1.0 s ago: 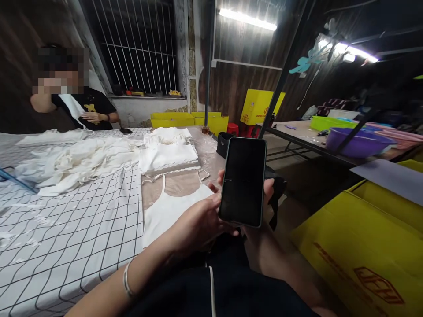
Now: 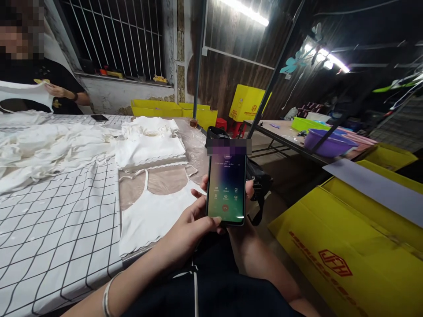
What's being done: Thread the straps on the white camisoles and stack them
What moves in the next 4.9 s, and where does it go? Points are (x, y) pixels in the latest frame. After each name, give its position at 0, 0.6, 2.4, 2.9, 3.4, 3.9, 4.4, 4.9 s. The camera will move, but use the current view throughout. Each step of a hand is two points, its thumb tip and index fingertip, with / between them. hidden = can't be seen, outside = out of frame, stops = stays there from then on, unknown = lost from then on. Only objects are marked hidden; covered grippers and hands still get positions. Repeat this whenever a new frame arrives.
white camisole with scalloped hem: (161, 214) (161, 214) (161, 214) (161, 214) (161, 214) (133, 210) (134, 211) (141, 211)
left hand: (225, 222)/(229, 207) (229, 207)/(226, 204) unknown
right hand: (250, 181)/(206, 178) (250, 184)/(210, 177) (210, 131)/(215, 135) (186, 141)/(186, 141) (144, 175)/(138, 176) (144, 170)/(145, 177) (147, 173)/(147, 180) (152, 187)/(155, 182)

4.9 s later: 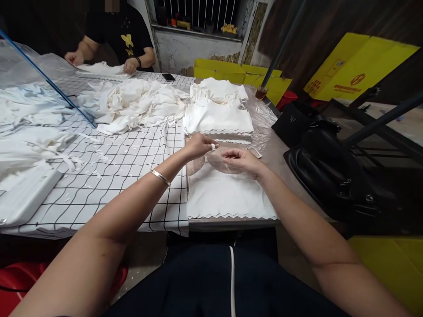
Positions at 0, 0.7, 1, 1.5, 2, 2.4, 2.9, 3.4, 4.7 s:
white camisole with scalloped hem: (229, 194) (227, 195) (230, 195) (232, 196) (231, 196) (232, 197) (231, 197) (227, 196) (214, 202)
left hand: (221, 148)/(219, 147) (223, 147)/(224, 146) (215, 176)/(213, 171) (218, 184)/(215, 185) (218, 183)/(214, 186) (218, 183)/(214, 187) (219, 208)/(222, 190) (222, 237)/(225, 207) (264, 125)/(266, 122)
right hand: (220, 162)/(220, 157) (215, 164)/(215, 165) (223, 159)/(228, 160) (220, 177)/(222, 176) (220, 179)/(221, 181) (221, 180)/(221, 182) (211, 167)/(214, 164) (201, 146)/(206, 146) (238, 198)/(235, 190)

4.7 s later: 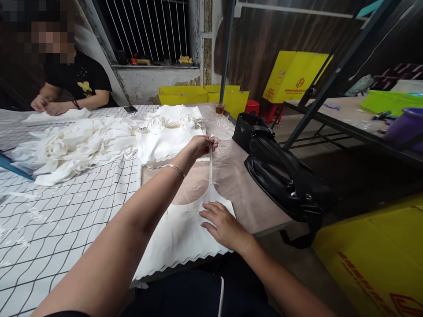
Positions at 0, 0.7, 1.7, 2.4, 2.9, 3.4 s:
left hand: (215, 142)/(214, 140) (223, 166)/(228, 167) (206, 213)/(203, 210) (210, 213)/(205, 214) stops
right hand: (202, 223)/(197, 215) (222, 177)/(223, 169) (217, 182)/(225, 183) (201, 206)/(208, 205) (203, 208)/(208, 208) (206, 209)/(210, 208)

